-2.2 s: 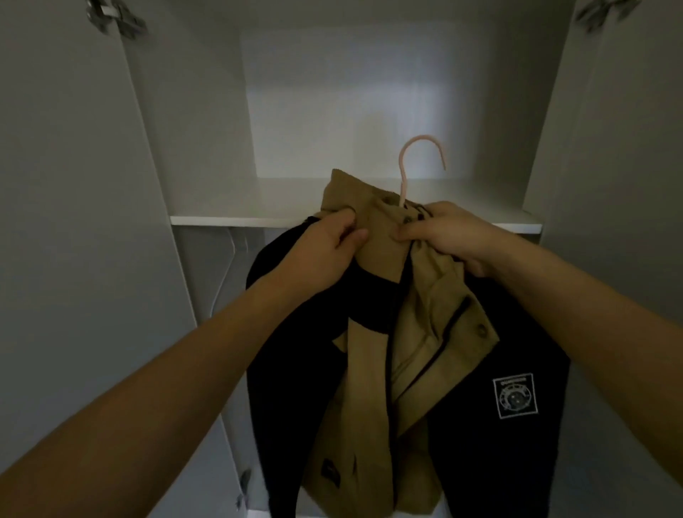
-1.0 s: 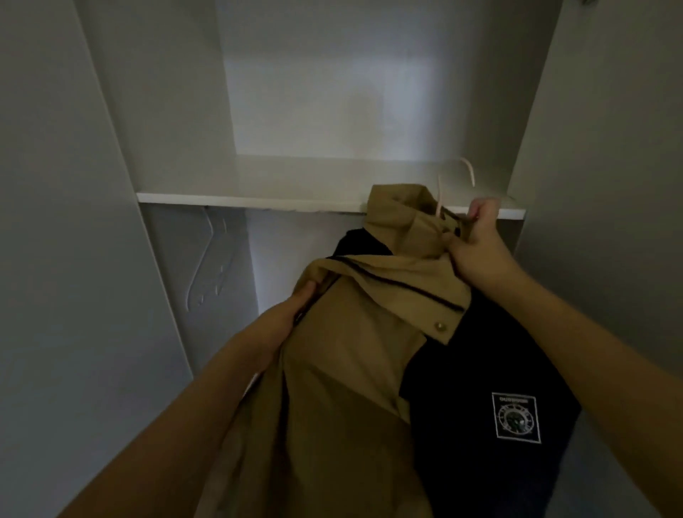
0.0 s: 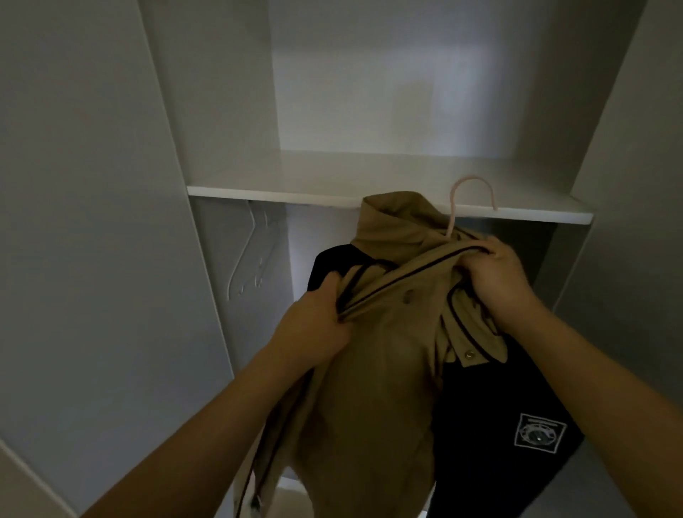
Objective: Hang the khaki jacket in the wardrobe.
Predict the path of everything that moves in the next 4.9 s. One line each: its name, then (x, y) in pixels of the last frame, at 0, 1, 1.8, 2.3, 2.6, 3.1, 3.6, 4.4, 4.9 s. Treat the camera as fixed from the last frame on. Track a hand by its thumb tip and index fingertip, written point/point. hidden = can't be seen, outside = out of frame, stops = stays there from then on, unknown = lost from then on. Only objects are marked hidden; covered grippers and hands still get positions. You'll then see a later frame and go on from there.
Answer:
khaki and black jacket: (406, 368) (402, 373) (398, 382) (405, 389) (406, 387) (406, 404) (403, 393) (409, 405) (412, 406)
pink clothes hanger: (450, 231) (441, 257) (448, 280) (421, 273) (436, 277) (443, 293) (434, 279) (438, 303) (448, 311)
left hand: (352, 313)/(347, 298) (354, 292)/(355, 285) (351, 280)/(355, 277) (397, 274)/(397, 269) (338, 255)/(346, 246) (372, 270)/(384, 280) (391, 292)/(397, 294) (400, 342)/(414, 342) (407, 337)/(405, 331)
right hand: (453, 243)/(446, 251) (440, 286)/(428, 275) (429, 324)/(420, 289) (409, 315)/(403, 308) (429, 312)/(425, 318) (441, 304)/(419, 298) (423, 312)/(415, 286) (421, 333)/(413, 309) (425, 335)/(422, 334)

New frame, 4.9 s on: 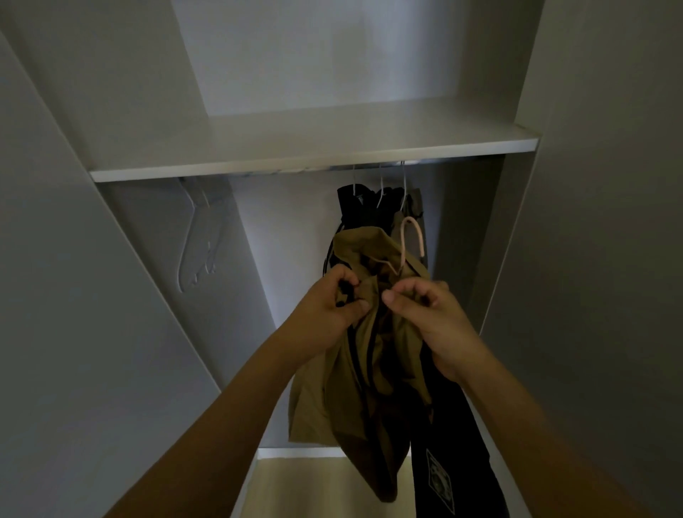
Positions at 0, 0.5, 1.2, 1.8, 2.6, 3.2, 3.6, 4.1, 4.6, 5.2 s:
khaki and black jacket: (379, 368) (396, 372) (389, 377) (384, 379) (394, 399) (395, 398) (393, 397) (392, 398) (396, 397) (399, 401)
pink clothes hanger: (402, 265) (410, 251) (392, 257) (370, 269) (360, 273) (363, 274) (363, 274) (363, 273) (367, 272) (371, 275)
left hand: (366, 299)/(362, 293) (392, 309)/(375, 308) (382, 319)/(389, 313) (351, 302)/(350, 291) (352, 293)/(363, 285) (355, 297)/(363, 291) (362, 301)/(370, 295) (361, 301)/(370, 296) (362, 303)/(374, 300) (355, 305)/(369, 293)
right hand: (381, 295)/(381, 293) (394, 270)/(391, 277) (394, 282)/(378, 283) (377, 297)/(371, 315) (372, 318)/(379, 336) (374, 312)/(382, 333) (377, 308)/(377, 333) (377, 307)/(383, 333) (381, 304)/(381, 330) (386, 302)/(379, 326)

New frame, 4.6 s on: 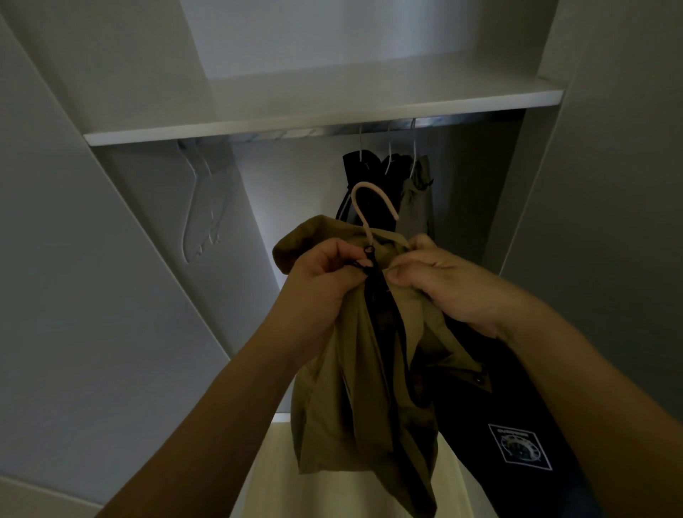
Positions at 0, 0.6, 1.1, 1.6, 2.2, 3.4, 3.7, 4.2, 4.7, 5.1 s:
khaki and black jacket: (397, 365) (400, 369) (401, 381) (405, 390) (411, 388) (407, 388) (398, 382) (389, 376) (391, 369) (399, 358)
pink clothes hanger: (369, 236) (373, 239) (378, 257) (380, 259) (384, 260) (368, 247) (358, 231) (355, 222) (362, 224) (372, 216)
left hand: (363, 269)/(375, 264) (356, 271)/(370, 257) (347, 301)/(369, 283) (389, 292)/(385, 263) (365, 290)/(370, 265) (367, 282)/(381, 265) (367, 267)/(384, 249) (358, 264)/(371, 246) (363, 266)/(368, 260) (360, 267)/(365, 236)
right hand: (384, 270)/(383, 297) (389, 267)/(381, 292) (393, 271)/(383, 291) (395, 278)/(390, 298) (399, 282)/(399, 306) (390, 292)/(395, 322) (394, 278)/(408, 310) (388, 267)/(394, 299) (380, 258)/(379, 285) (379, 250)/(367, 276)

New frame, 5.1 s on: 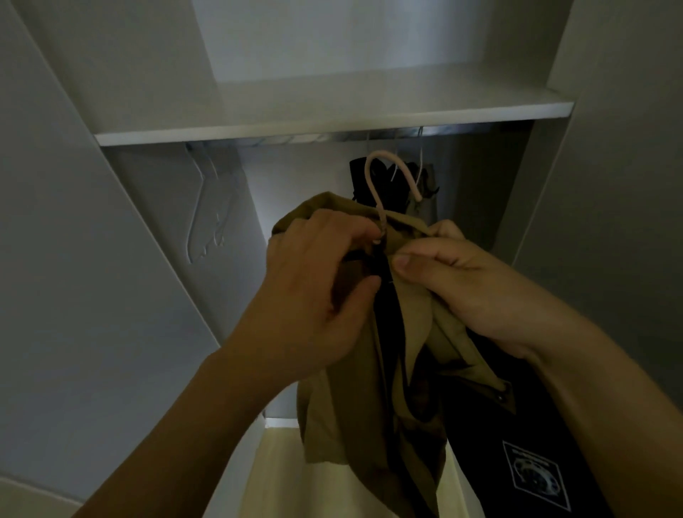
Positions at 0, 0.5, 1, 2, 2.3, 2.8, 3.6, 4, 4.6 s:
khaki and black jacket: (408, 368) (415, 363) (416, 347) (392, 369) (394, 373) (390, 370) (368, 346) (399, 338) (397, 325)
pink clothes hanger: (383, 223) (398, 223) (407, 208) (399, 250) (393, 256) (391, 254) (378, 217) (443, 216) (425, 194)
left hand: (370, 275)/(376, 243) (383, 309)/(368, 306) (407, 307)/(405, 286) (344, 245)/(348, 242) (336, 251)/(340, 249) (337, 256)/(334, 251) (354, 279)/(333, 269) (359, 297)/(347, 309) (384, 293)/(371, 323)
right hand: (390, 258)/(377, 284) (393, 238)/(379, 248) (404, 219)/(390, 225) (386, 274)/(389, 301) (378, 300)/(394, 313) (387, 272)/(385, 288) (364, 235)/(364, 253) (421, 233)/(432, 235) (407, 217)/(416, 218)

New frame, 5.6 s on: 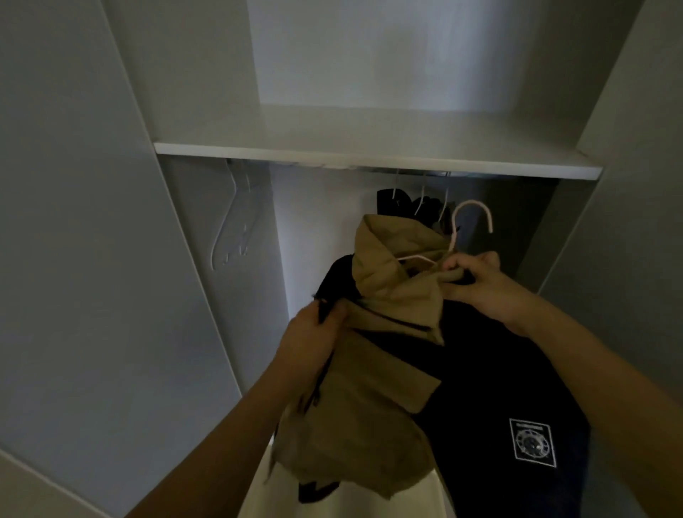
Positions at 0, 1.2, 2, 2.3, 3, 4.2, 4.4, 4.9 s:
khaki and black jacket: (411, 368) (376, 322) (293, 326) (283, 330) (275, 336) (271, 276) (267, 276) (287, 281)
pink clothes hanger: (450, 250) (411, 204) (336, 192) (330, 185) (335, 192) (335, 117) (333, 114) (298, 135)
left hand: (344, 298)/(345, 313) (354, 240)/(330, 257) (299, 212)/(274, 237) (297, 206)/(279, 234) (301, 216)/(265, 240) (270, 150)/(258, 152) (263, 140)/(260, 137) (310, 213)/(299, 210)
right hand: (430, 290)/(433, 278) (422, 206)/(427, 208) (359, 258)/(362, 259) (316, 332)/(314, 331) (315, 295)/(310, 305) (321, 197)/(319, 201) (318, 184)/(317, 191) (298, 161)/(308, 193)

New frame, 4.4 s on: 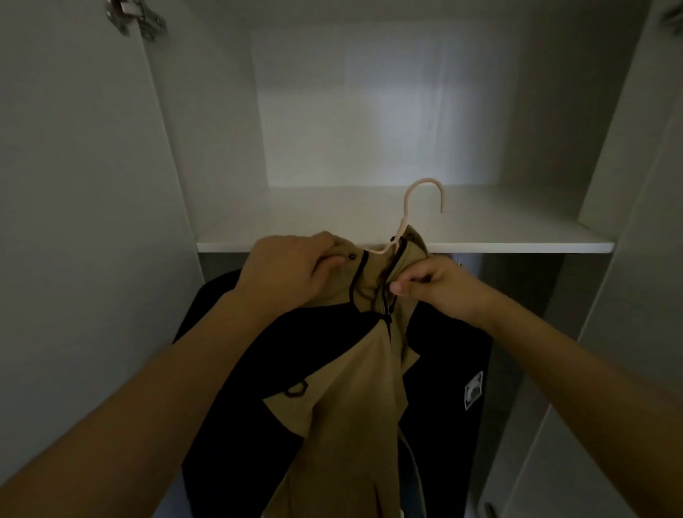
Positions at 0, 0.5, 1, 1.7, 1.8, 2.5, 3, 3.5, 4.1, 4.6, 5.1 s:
khaki and black jacket: (352, 385) (373, 387) (388, 377) (403, 392) (404, 393) (367, 436) (365, 430) (374, 428) (375, 434) (361, 435) (324, 455)
pink clothes hanger: (402, 225) (371, 245) (388, 255) (402, 272) (415, 270) (401, 314) (398, 303) (401, 301) (366, 321) (385, 316) (310, 335)
left hand: (340, 252)/(331, 246) (382, 312)/(369, 310) (386, 282)/(386, 292) (368, 259)/(376, 260) (385, 256)/(391, 261) (369, 296)/(379, 293) (385, 271)/(392, 275) (375, 350)/(386, 351) (365, 328)/(368, 346) (388, 316)/(385, 329) (292, 396)/(295, 406)
right hand: (391, 286)/(387, 291) (375, 270)/(382, 295) (369, 336)/(392, 331) (396, 342)/(427, 346) (398, 332)/(415, 345) (388, 372)/(399, 397) (377, 351)/(391, 373) (397, 348)/(405, 369) (411, 367)/(424, 385) (398, 336)/(395, 331) (333, 337)/(328, 327)

